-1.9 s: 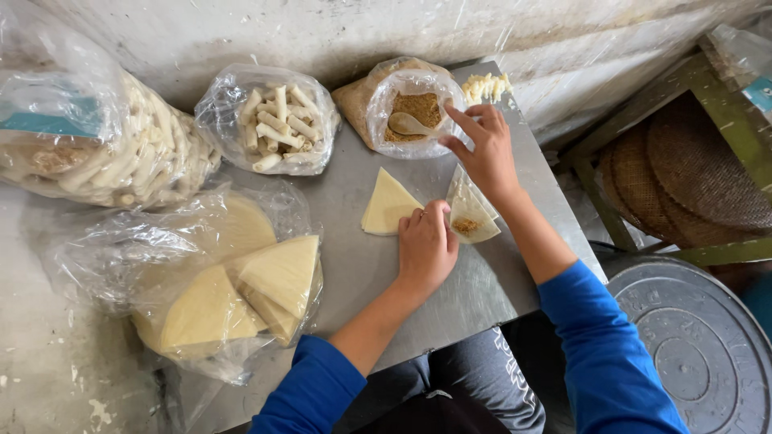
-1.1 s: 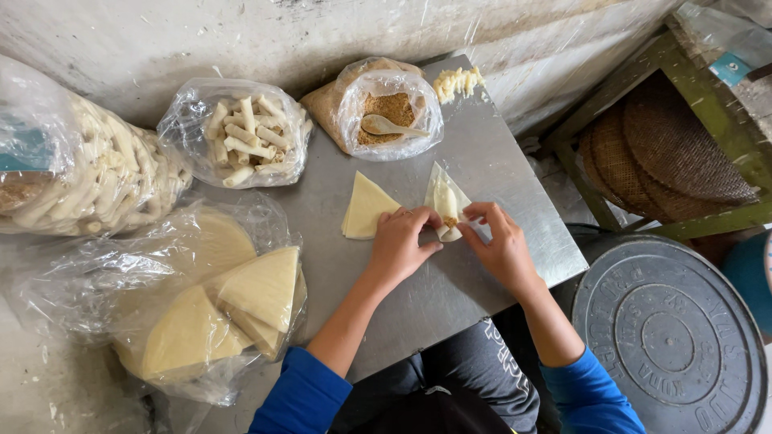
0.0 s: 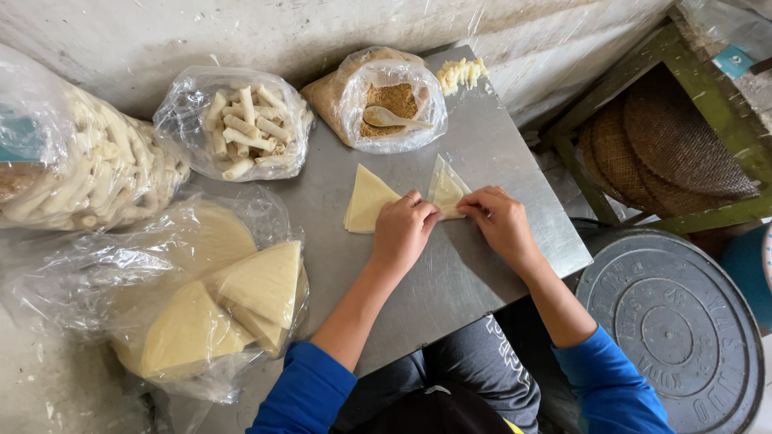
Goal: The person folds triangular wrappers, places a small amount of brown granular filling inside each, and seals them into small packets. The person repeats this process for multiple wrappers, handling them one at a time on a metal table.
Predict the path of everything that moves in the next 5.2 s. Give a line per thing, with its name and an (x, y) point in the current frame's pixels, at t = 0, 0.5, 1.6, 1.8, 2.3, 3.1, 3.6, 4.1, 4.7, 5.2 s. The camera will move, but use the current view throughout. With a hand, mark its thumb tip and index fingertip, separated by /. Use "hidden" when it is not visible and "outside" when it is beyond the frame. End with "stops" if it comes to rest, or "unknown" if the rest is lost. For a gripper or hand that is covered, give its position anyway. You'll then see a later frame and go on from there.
small pale plastic spoon: (393, 119) (393, 119) (393, 119) (393, 119) (393, 119) (393, 119) (393, 119) (410, 97) (392, 93) (410, 103)
thin triangular pastry wrapper: (449, 197) (448, 196) (446, 186) (445, 176) (445, 167) hidden hidden hidden hidden hidden
left hand: (444, 216)/(435, 214) (438, 207)/(431, 205) (438, 202)/(429, 184) (437, 207)/(426, 184) (439, 213)/(427, 192) (438, 212)/(433, 199) (440, 211)/(437, 191) stops
right hand: (463, 210)/(464, 204) (456, 202)/(469, 190) (477, 201)/(452, 167) (479, 195)/(453, 165) (461, 170)/(449, 148) (405, 104)/(403, 98) (423, 131)/(429, 128) (437, 113)/(431, 105) (414, 103)/(404, 93) (444, 124)/(436, 112)

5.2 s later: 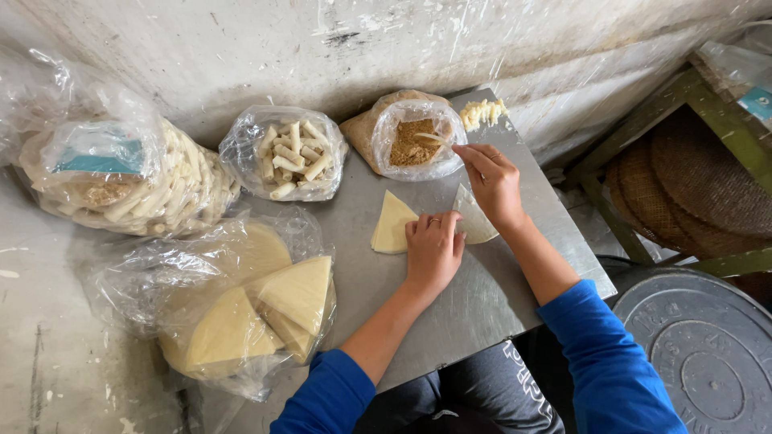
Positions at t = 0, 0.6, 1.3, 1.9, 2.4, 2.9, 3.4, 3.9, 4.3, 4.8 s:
small pale plastic spoon: (435, 139) (438, 154) (493, 204) (495, 225) (496, 218) (429, 141) stops
right hand: (466, 157)/(458, 147) (469, 156)/(464, 149) (532, 210)/(524, 204) (536, 236)/(530, 230) (537, 227)/(531, 224) (449, 155)/(445, 139) (495, 235)/(506, 227) (479, 244)/(481, 225) (473, 224)/(479, 208) (485, 234)/(486, 226)

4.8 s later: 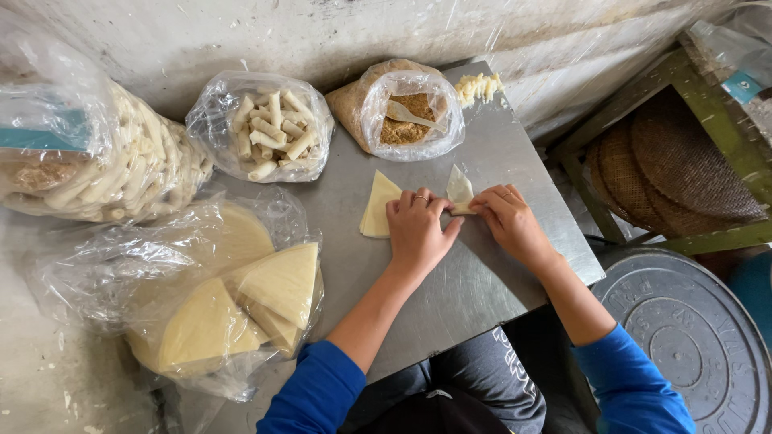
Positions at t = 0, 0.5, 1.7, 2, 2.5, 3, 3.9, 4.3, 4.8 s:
thin triangular pastry wrapper: (461, 199) (459, 196) (459, 186) (458, 181) (457, 163) (420, 136) hidden hidden hidden
small stack of triangular wrappers: (380, 207) (380, 207) (380, 207) (380, 207) (380, 207) (380, 207) (397, 206) (398, 184) (399, 191)
left hand: (456, 220)/(448, 209) (453, 210)/(447, 207) (431, 202)/(437, 177) (428, 200)/(429, 173) (430, 200)/(427, 173) (428, 199)/(421, 172) (396, 198)/(364, 182) (394, 168)/(380, 170) (376, 170)/(382, 169)
right hand: (474, 213)/(476, 205) (467, 200)/(477, 194) (489, 212)/(459, 186) (495, 202)/(462, 173) (473, 174)/(459, 154) (440, 136)/(434, 123) (453, 156)/(447, 147) (431, 188)/(432, 177) (421, 195)/(419, 190)

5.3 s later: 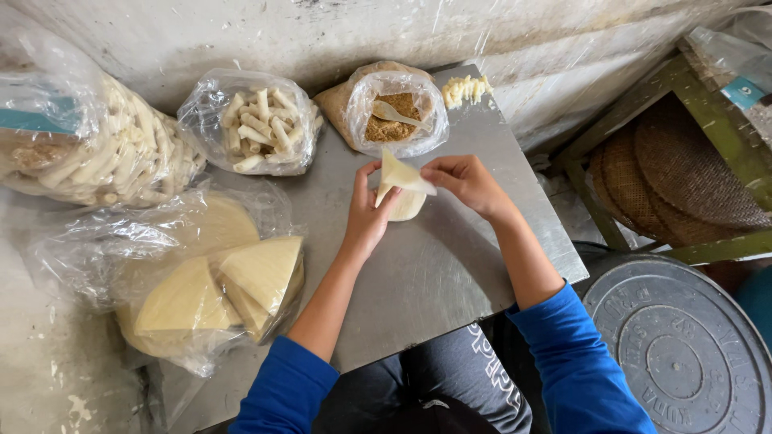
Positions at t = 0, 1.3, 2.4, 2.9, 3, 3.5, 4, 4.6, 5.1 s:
small stack of triangular wrappers: (403, 201) (364, 183) (392, 192) (394, 192) (394, 195) (364, 188) stops
thin triangular pastry wrapper: (403, 175) (429, 184) (421, 196) stops
thin triangular pastry wrapper: hidden hidden hidden (399, 190) (400, 189) (417, 193) (416, 190) (455, 161) (442, 214)
left hand: (397, 186)/(384, 164) (363, 179)/(342, 160) (372, 179)/(376, 156) (386, 182)/(380, 155) (393, 185)/(378, 161) (414, 190)/(406, 187) (414, 190)/(411, 189) (404, 190)/(370, 163) (432, 214)/(422, 201)
right hand: (427, 174)/(420, 177) (443, 192)/(440, 190) (408, 195)/(409, 186) (413, 192)/(418, 184) (416, 191)/(419, 182) (425, 187)/(424, 159) (421, 185)/(424, 157) (455, 179)/(457, 136) (448, 212)/(444, 196)

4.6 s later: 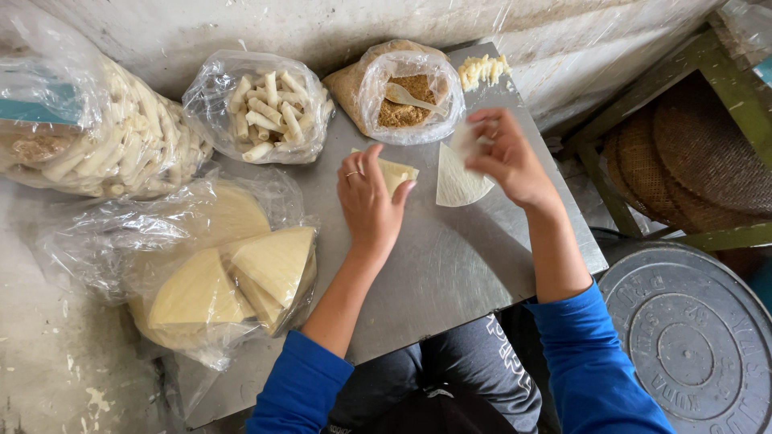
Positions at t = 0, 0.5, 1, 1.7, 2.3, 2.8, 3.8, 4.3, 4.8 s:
thin triangular pastry wrapper: (468, 145) (453, 202) (457, 190) (458, 191) (456, 195) (457, 194) (457, 194) (453, 195) (450, 196)
left hand: (414, 176)/(379, 148) (442, 201)/(432, 188) (437, 205)/(425, 195) (443, 194)/(428, 184) (430, 196)/(424, 182) stops
right hand: (468, 164)/(470, 118) (460, 199)/(455, 182) (468, 185)/(470, 167) (464, 189)/(475, 165) (505, 100)/(498, 87) (505, 109)/(479, 87) (511, 107)/(485, 99) (477, 157)/(447, 150) (481, 168)/(452, 155)

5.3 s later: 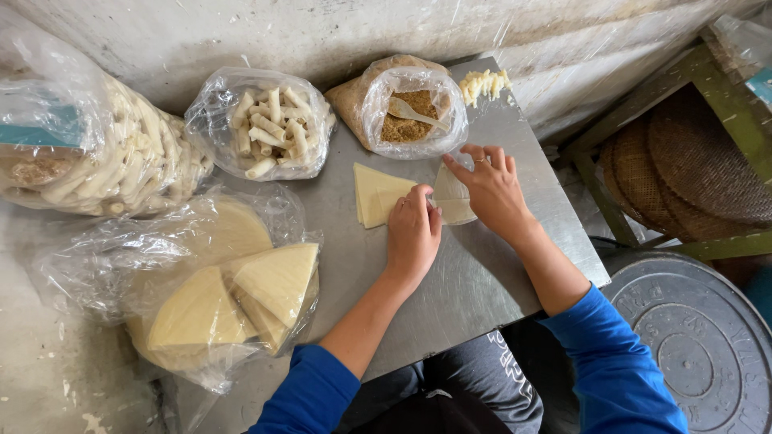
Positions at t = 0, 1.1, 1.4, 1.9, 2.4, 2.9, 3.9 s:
right hand: (480, 183)/(447, 160) (480, 187)/(448, 177) (475, 184)/(441, 169) (481, 183)/(445, 157) (480, 183)/(443, 159) (481, 184)/(451, 173) (438, 130)/(446, 121)

